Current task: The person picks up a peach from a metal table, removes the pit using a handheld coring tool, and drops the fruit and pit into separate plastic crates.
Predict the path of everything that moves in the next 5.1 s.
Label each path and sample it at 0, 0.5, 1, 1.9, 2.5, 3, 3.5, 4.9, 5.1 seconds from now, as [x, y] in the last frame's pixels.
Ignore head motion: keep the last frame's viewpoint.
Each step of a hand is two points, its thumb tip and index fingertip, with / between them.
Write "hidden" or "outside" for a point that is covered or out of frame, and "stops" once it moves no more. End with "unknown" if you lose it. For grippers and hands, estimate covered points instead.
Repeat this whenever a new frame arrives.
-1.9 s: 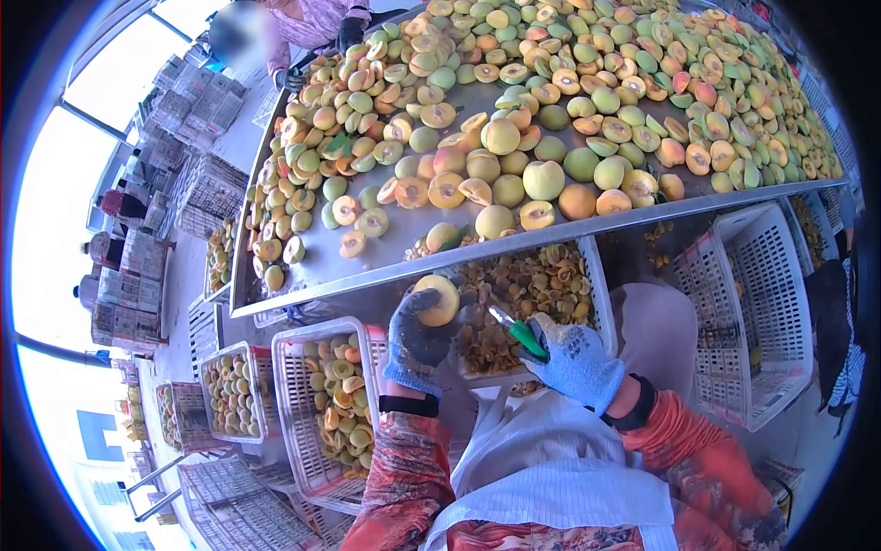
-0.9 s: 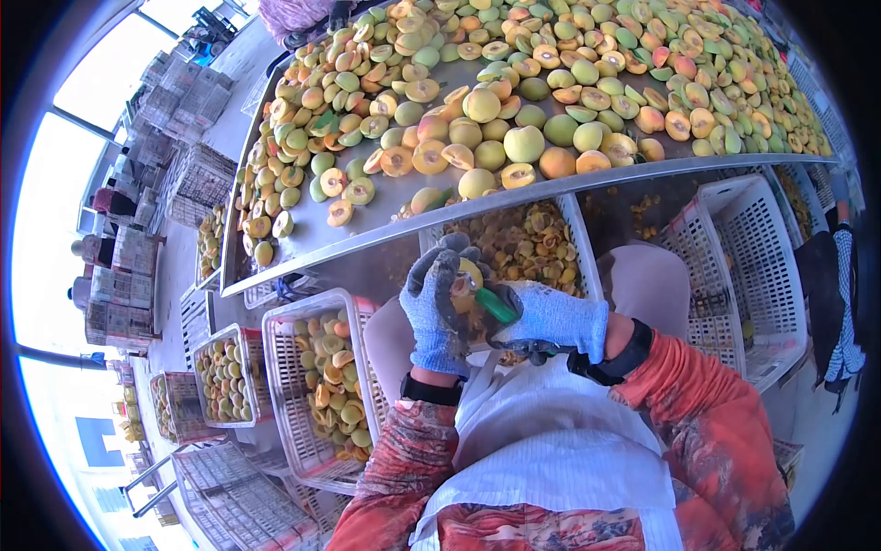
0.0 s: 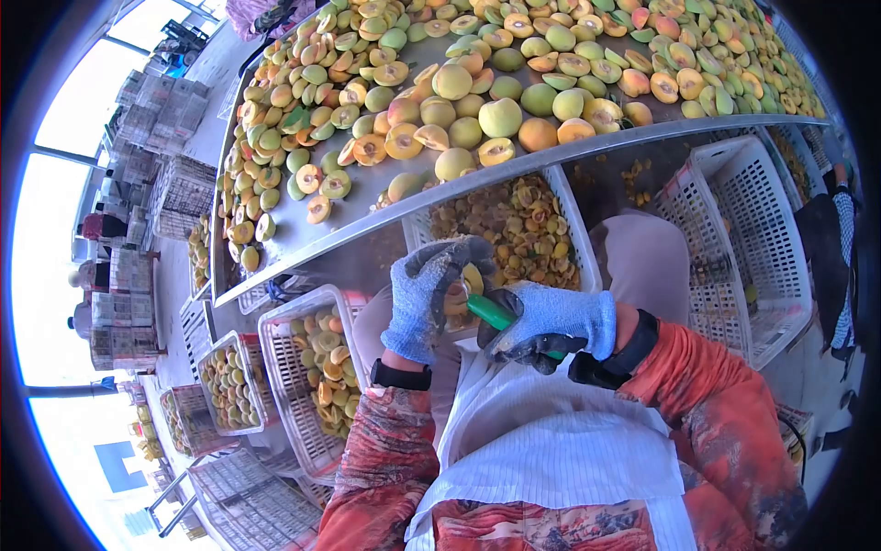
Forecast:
green-handled coring tool: [489, 311] [489, 291] [523, 255] [472, 241] [464, 254] [471, 287] [474, 286] [463, 264] [469, 302]
yellow peach half: [467, 284] [467, 258] [328, 326] hidden hidden hidden hidden hidden hidden
orange-fleshed peach half: [431, 136] [431, 136] [431, 136] [412, 229] [426, 250] [435, 265] [440, 257] [323, 329] hidden
left hand: [458, 256]/[470, 246] [450, 224]/[473, 218] [320, 305]/[319, 297] [389, 214]/[419, 201] [393, 227]/[423, 221] [409, 246]/[416, 231] [413, 236]/[418, 219] [298, 323]/[323, 307] [312, 404]/[299, 403]
right hand: [494, 349]/[494, 339] [488, 328]/[477, 318] [526, 282]/[526, 257] [489, 262]/[488, 228] [500, 271]/[483, 228] [496, 307]/[487, 263] [482, 318]/[479, 282] [471, 302]/[458, 288] [470, 321]/[468, 307]

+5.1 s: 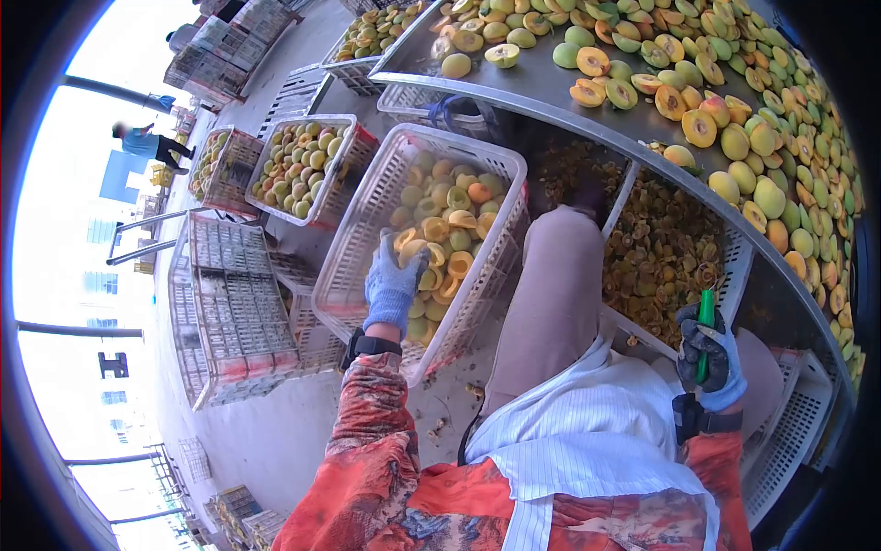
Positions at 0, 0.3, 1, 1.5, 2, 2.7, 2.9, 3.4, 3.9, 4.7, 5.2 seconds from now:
green-handled coring tool: [706, 311] [682, 308] [680, 310] [695, 300] [697, 315] [730, 321] [719, 292] [696, 320] [713, 326] [722, 332] [730, 322]
orange-fleshed peach half: [698, 128] [698, 128] [698, 128] [698, 128] [698, 128] [691, 184] [690, 262] [703, 295] [707, 289] [704, 300] [711, 276]
white and pink plastic crate: [424, 248] [423, 248] [426, 238] [426, 233] [421, 225] stops
left hand: [429, 252]/[406, 236] [468, 305]/[456, 294] [461, 294]/[456, 289] [461, 297]/[450, 290] [670, 105]/[665, 83] [715, 184]/[706, 178] [706, 229]/[704, 235] [725, 263]/[720, 260] [730, 251]/[727, 252] [736, 274]/[731, 288] [731, 239]/[734, 247]
right hand: [702, 329]/[692, 311] [675, 321]/[672, 309] [675, 313]/[670, 312] [681, 309]/[683, 304] [688, 323]/[700, 316] [719, 330]/[731, 327] [717, 313]/[732, 292] [695, 357]/[710, 321] [705, 348]/[711, 333] [712, 362]/[705, 342] [726, 352]/[708, 333]

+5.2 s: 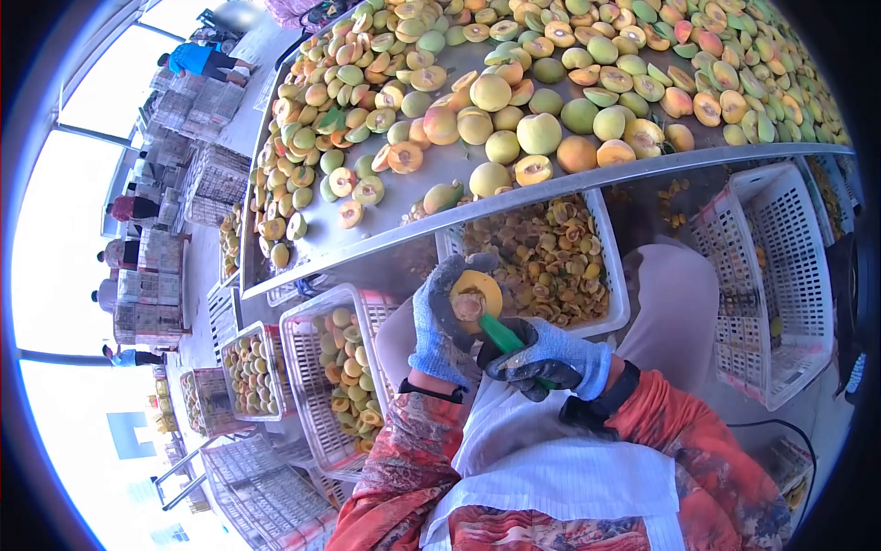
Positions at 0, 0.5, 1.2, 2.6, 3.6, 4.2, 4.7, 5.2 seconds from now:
green-handled coring tool: [498, 332] [553, 277] [555, 268] [510, 341] [536, 302] [513, 336] [519, 337] [529, 329]
green-orange peach half: [442, 198] [442, 198] [424, 182] [480, 329] [503, 315] [493, 317] [495, 311] [504, 291]
left hand: [449, 267]/[473, 258] [314, 327]/[302, 313] [428, 186]/[422, 163] [471, 297]/[490, 289] [496, 297]/[500, 277] [475, 290]/[489, 279] [478, 279]/[488, 265] [484, 269]/[490, 250]
right hand: [498, 367]/[487, 355] [553, 294]/[562, 275] [550, 288]/[565, 270] [532, 360]/[523, 320] [536, 329]/[544, 297] [526, 359]/[527, 325] [513, 382]/[508, 359] [520, 364]/[510, 347]

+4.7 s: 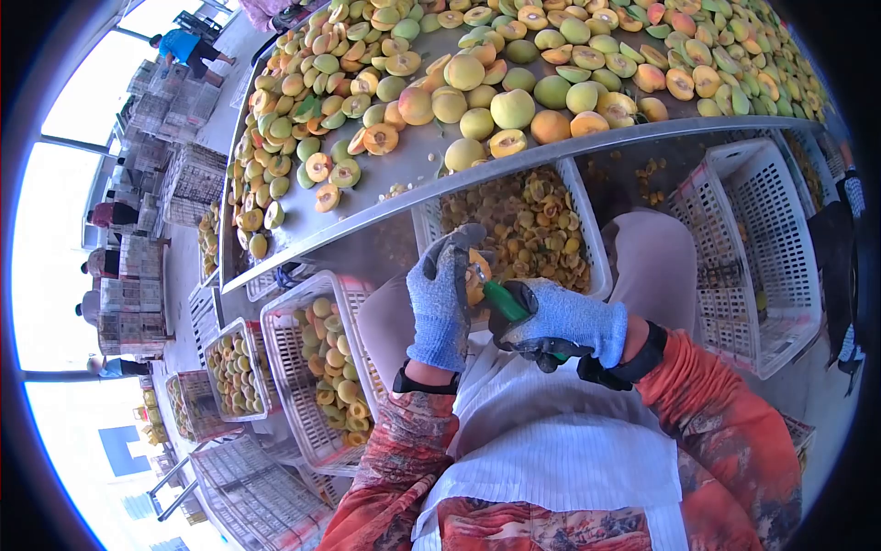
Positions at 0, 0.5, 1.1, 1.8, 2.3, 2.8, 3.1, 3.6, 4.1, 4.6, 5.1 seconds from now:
green-handled coring tool: [501, 299] [511, 289] [522, 268] [538, 210] [491, 239] [513, 253] [540, 244] [492, 291] [495, 301] [483, 332] [487, 327]
green-orange peach half: [475, 275] [482, 255] [496, 239] [462, 202] [463, 226] [382, 292] [416, 380] [420, 382] [312, 419] [322, 386] [318, 346]
left hand: [456, 241]/[466, 229] [461, 228]/[467, 213] [482, 194]/[516, 194] [434, 178]/[456, 168] [445, 204]/[462, 189] [329, 271]/[339, 258] [306, 313]/[315, 301] [429, 392]/[408, 348] [320, 406]/[304, 396] [327, 377]/[319, 365] [326, 342]/[315, 327]
right hand: [499, 344]/[491, 324] [504, 324]/[493, 310] [525, 299]/[506, 302] [533, 238]/[532, 216] [515, 257]/[504, 220] [507, 279]/[510, 254] [526, 256]/[526, 244] [484, 306]/[479, 297] [491, 326]/[487, 308] [480, 359]/[478, 331] [486, 347]/[477, 324]

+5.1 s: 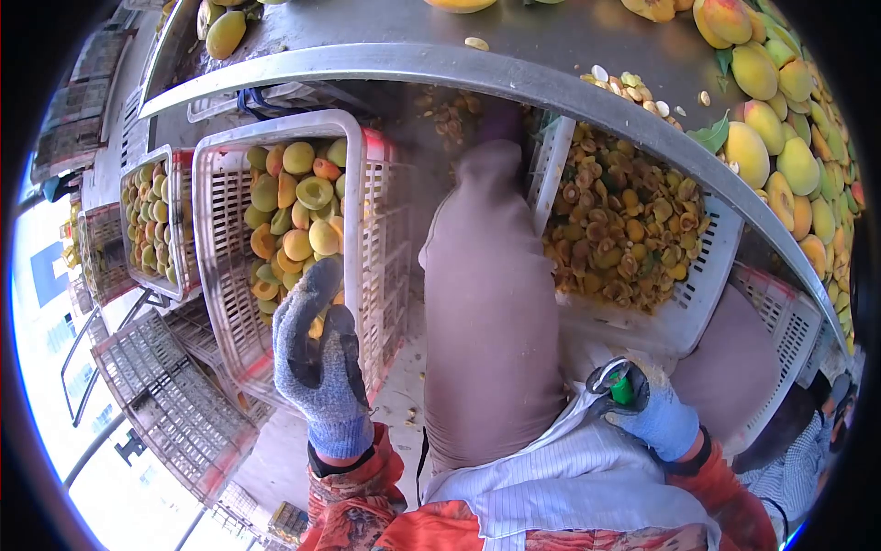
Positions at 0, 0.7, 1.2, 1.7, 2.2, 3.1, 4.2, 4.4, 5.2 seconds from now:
green-handled coring tool: [619, 387] [751, 297] [380, 518] outside [724, 380] [756, 415] [714, 403] [701, 430] [755, 485]
pale yellow peach half: [743, 154] [743, 154] [743, 154] [743, 154] [743, 154] [766, 370] [738, 403] [738, 404] [776, 423]
left hand: [336, 321]/[315, 283] [266, 502]/[242, 478] [306, 475]/[277, 458] [257, 537]/[226, 505] [566, 501]/[629, 452] [821, 370]/[815, 294] [779, 398]/[783, 349] [781, 397]/[782, 356] [818, 420]/[820, 375]
right hand: [605, 411]/[608, 372] [720, 307]/[737, 284] [413, 508]/[388, 498] unknown

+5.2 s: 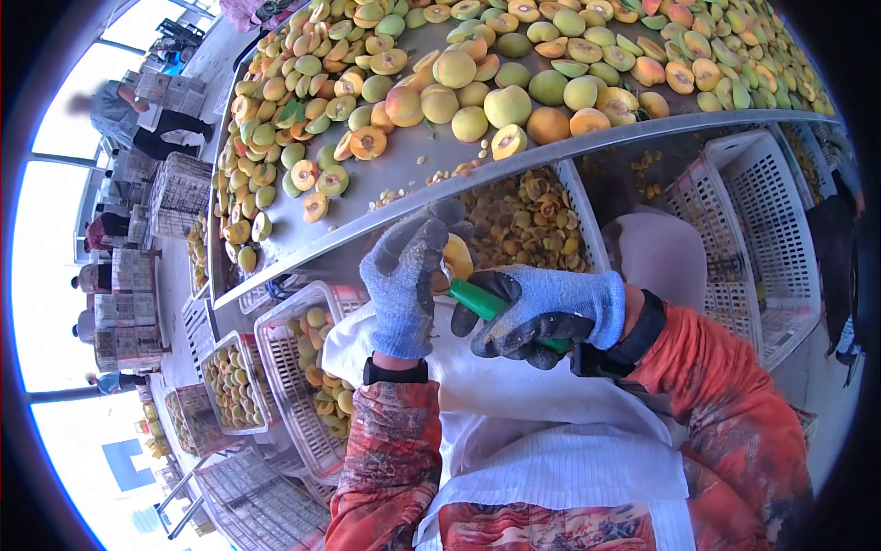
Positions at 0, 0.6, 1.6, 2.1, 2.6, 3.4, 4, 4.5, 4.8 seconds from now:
green-handled coring tool: [480, 300] [521, 219] [490, 273] [734, 285] [592, 242] [512, 274] [490, 311] [494, 319] [503, 319]
pale yellow peach half: [454, 259] [451, 221] [423, 232] hidden hidden hidden hidden hidden hidden
large pale green peach half: [508, 106] [508, 106] [508, 106] [508, 106] [508, 100] [477, 260] [475, 284] [477, 289] [486, 295]
left hand: [435, 226]/[438, 212] [417, 193]/[445, 181] [370, 215]/[395, 191] [279, 378]/[267, 370] [528, 99]/[482, 81] [447, 241]/[466, 224] [447, 262]/[452, 250] [455, 271]/[456, 258] [468, 278]/[465, 264]
right hand: [485, 345]/[474, 328] [529, 246]/[509, 230] [500, 300]/[491, 256] [723, 319]/[728, 264] [577, 267]/[587, 233] [520, 302]/[527, 254] [501, 338]/[499, 298] [492, 347]/[493, 309] [507, 340]/[506, 308]

